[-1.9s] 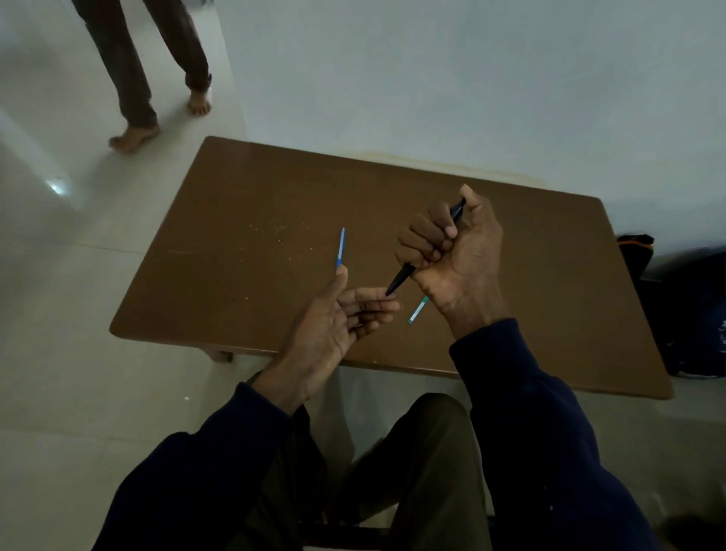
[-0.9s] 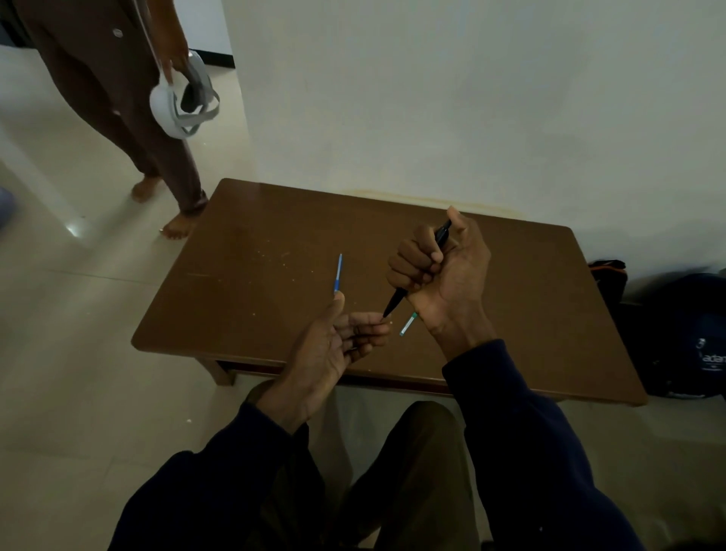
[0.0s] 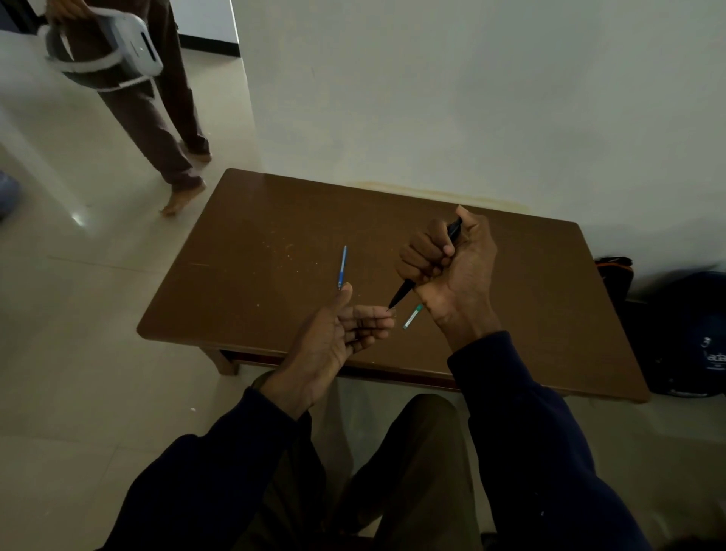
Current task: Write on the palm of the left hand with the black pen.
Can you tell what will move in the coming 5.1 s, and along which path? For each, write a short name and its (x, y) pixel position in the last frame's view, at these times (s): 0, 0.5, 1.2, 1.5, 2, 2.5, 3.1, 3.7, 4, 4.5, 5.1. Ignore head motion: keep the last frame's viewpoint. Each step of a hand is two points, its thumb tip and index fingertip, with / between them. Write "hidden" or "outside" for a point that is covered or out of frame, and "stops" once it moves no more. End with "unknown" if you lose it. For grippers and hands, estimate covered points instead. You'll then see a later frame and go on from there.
black pen: (427, 262) (423, 265) (418, 270) (414, 273) (415, 273) (416, 273) (416, 271) (415, 273) (415, 273) stops
left hand: (350, 287)/(389, 317) (349, 288)/(387, 318) (348, 293)/(384, 320) (347, 295)/(383, 322) (349, 295)/(383, 322) (347, 295)/(382, 321) (346, 293)/(383, 320) (344, 295)/(380, 321) (344, 296)/(380, 322) (341, 298)/(377, 324) (339, 304)/(375, 327)
right hand: (447, 213)/(449, 255) (448, 212)/(444, 258) (445, 213)/(437, 263) (435, 219)/(434, 266) (436, 221)/(435, 266) (436, 223)/(437, 266) (439, 224)/(437, 265) (438, 224)/(437, 265) (438, 226)/(435, 266) (437, 225)/(433, 267) (439, 227)/(424, 265)

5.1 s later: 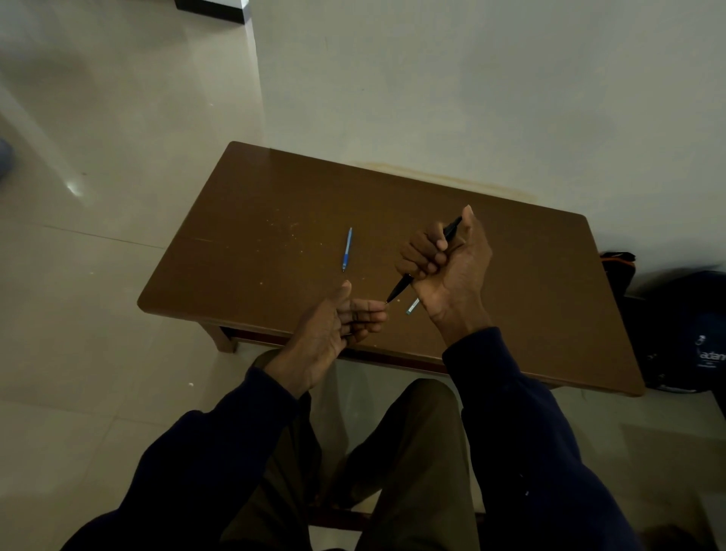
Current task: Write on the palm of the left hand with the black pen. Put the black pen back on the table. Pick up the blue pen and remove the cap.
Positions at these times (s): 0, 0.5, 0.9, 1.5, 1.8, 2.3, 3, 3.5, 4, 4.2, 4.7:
black pen: (424, 259) (406, 259) (394, 273) (391, 272) (392, 270) (390, 269) (387, 262) stops
blue pen: (347, 249) (347, 249) (347, 249) (347, 249) (347, 249) (347, 249) (347, 249) (347, 249) (347, 247) (345, 248) (361, 281)
left hand: (349, 285)/(384, 310) (338, 286)/(369, 308) (330, 270)/(355, 289) (341, 264)/(358, 279) (343, 261)/(357, 275) (337, 262)/(348, 273) (345, 262)/(346, 262) (347, 282)/(350, 283) (312, 272)/(318, 274) (313, 268)/(318, 271) (358, 271)/(360, 272)
right hand: (457, 210)/(440, 249) (412, 246)/(396, 233) (393, 269)/(392, 264) (392, 268)/(393, 269) (394, 268)/(392, 271) (393, 266)/(393, 268) (403, 271)/(400, 269) (392, 273)/(390, 273) (342, 250)/(350, 265) (344, 256)/(348, 267) (357, 290)/(356, 289)

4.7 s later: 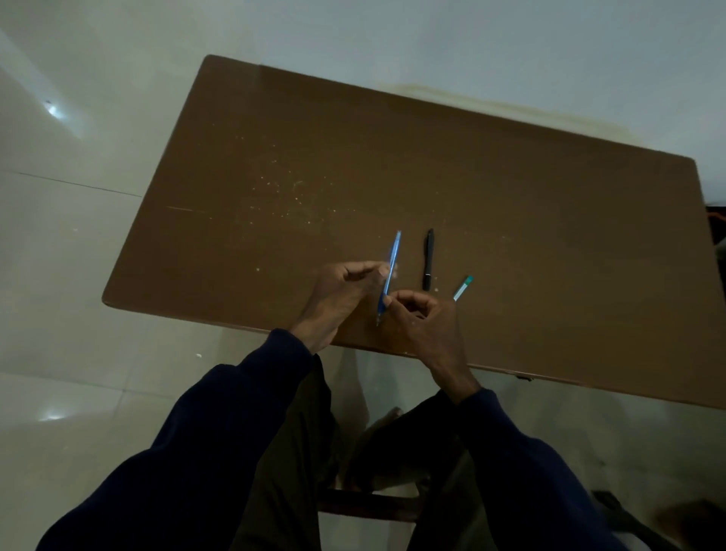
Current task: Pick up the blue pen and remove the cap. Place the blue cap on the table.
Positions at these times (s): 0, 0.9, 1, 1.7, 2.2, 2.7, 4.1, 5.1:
blue pen: (389, 276) (390, 317) (385, 316) (342, 301) (334, 294) (337, 294) (343, 290) (356, 288)
small translucent cap of the blue pen: (399, 233) (418, 290) (411, 289) (396, 282) (390, 271) stops
tiny metal pen plug with white tip: hidden hidden hidden (359, 270) (349, 263) (353, 263) hidden (395, 264)
left hand: (387, 269)/(389, 265) (393, 319)/(391, 304) (388, 317)/(386, 303) (343, 305)/(343, 290) (337, 296)/(336, 283) (341, 295)/(339, 282) (348, 288)/(347, 277) (363, 281)/(355, 276)
right hand: (385, 296)/(384, 297) (422, 284)/(421, 283) (415, 283)/(413, 282) (397, 279)/(396, 278) (397, 268)/(393, 266) (396, 269)/(395, 265) (402, 261)/(402, 263) (420, 264)/(418, 265)

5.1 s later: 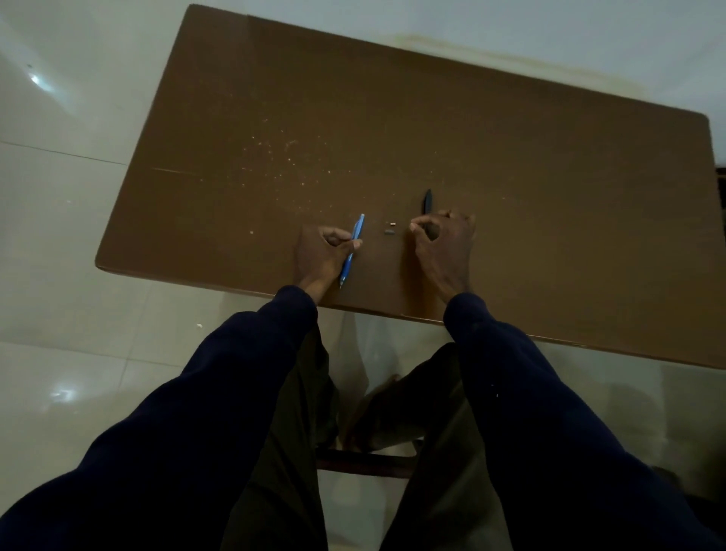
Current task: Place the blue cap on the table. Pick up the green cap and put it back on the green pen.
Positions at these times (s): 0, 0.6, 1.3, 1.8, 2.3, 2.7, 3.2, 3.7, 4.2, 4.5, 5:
green pen (slim teal tube): hidden (459, 258) (419, 267) (375, 296) (358, 307) (360, 299) (361, 291) (377, 298) (382, 293) (377, 283) (378, 273)
small green cap: hidden (468, 244) (419, 244) (380, 266) (373, 283) (375, 284) (421, 257) (446, 280) hidden hidden hidden
left hand: (359, 242)/(351, 237) (360, 237)/(350, 235) (358, 253)/(358, 249) (374, 270)/(378, 267) (372, 288)/(372, 275) (372, 288)/(372, 273) (367, 286)/(366, 272) (381, 285)/(377, 270) (382, 287)/(386, 271) (376, 280)/(382, 264) (379, 270)/(386, 255)
right hand: (417, 225)/(415, 226) (456, 240)/(459, 253) (423, 261)/(421, 263) (387, 281)/(384, 284) (382, 274)/(380, 274) (383, 274)/(381, 278) (430, 253)/(424, 258) (450, 272)/(448, 279) (409, 282)/(405, 277) (413, 275)/(402, 265) (394, 279)/(386, 265)

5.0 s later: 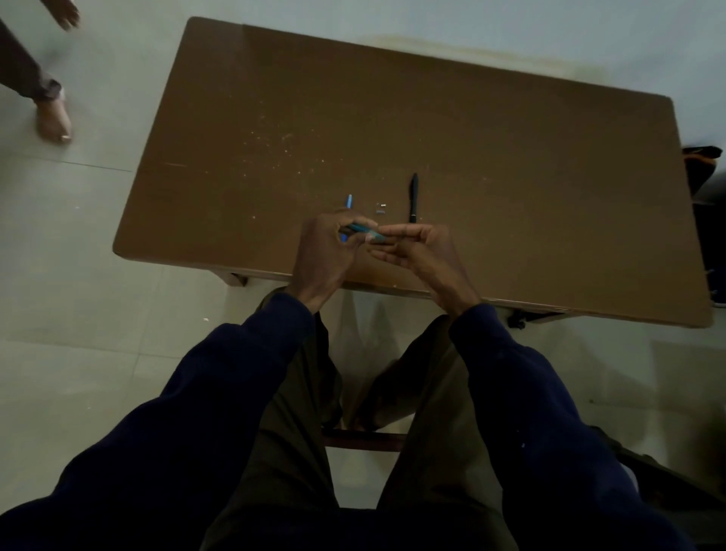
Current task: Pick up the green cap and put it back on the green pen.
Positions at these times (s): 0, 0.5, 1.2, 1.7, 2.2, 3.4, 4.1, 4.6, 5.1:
green pen (slim teal tube): (366, 232) (365, 228) (350, 229) (333, 236) (337, 238) (356, 244) (365, 246) stops
small green cap: hidden hidden hidden hidden hidden (431, 249) (397, 241) (387, 237) (387, 237)
left hand: (369, 237)/(375, 223) (371, 234)/(376, 221) (353, 233)/(351, 221) (339, 237)/(334, 228) (342, 240)/(337, 230) (358, 245)/(356, 234) (366, 250)/(364, 239) stops
right hand: (384, 245)/(376, 234) (383, 243)/(376, 237) (399, 241)/(395, 242) (396, 232)/(393, 233) (398, 234)/(395, 237) (437, 252)/(431, 244) (401, 247)/(400, 239) (391, 243)/(391, 233) (391, 242)/(390, 230)

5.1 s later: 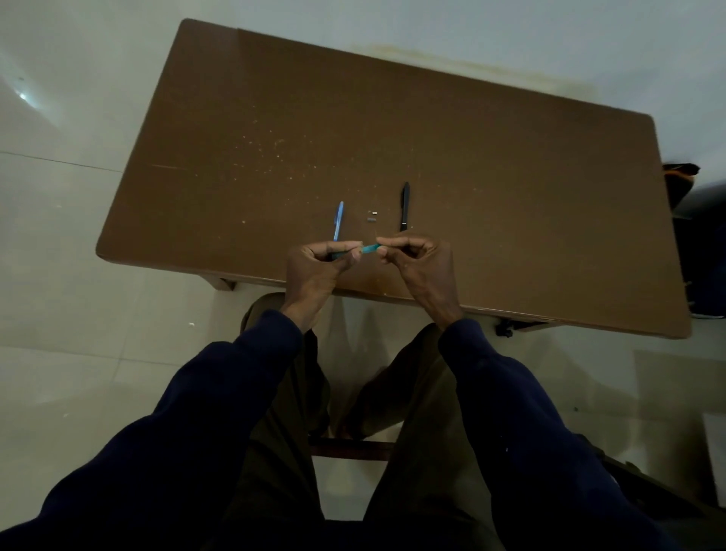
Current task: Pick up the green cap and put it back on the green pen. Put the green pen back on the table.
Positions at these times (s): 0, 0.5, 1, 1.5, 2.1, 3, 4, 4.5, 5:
blue pen: (337, 231) (337, 231) (337, 231) (337, 231) (331, 246) (324, 246) (327, 246) stops
green pen (slim teal tube): (358, 250) (412, 237) (434, 244) stops
small green cap: (378, 245) (431, 236) (450, 247) hidden hidden (448, 246) stops
left hand: (357, 255)/(355, 244) (354, 250)/(352, 239) (333, 235)/(326, 228) (347, 232)/(334, 233) (334, 249)/(328, 248) (327, 247)/(321, 249) (330, 249)/(326, 248) stops
right hand: (382, 250)/(381, 239) (434, 242)/(434, 233) (451, 250)/(451, 241) (420, 240)/(421, 238) (403, 251)/(403, 246) (384, 242)/(382, 232) (382, 247)/(386, 247) (393, 249)/(391, 240) (385, 256)/(384, 251)

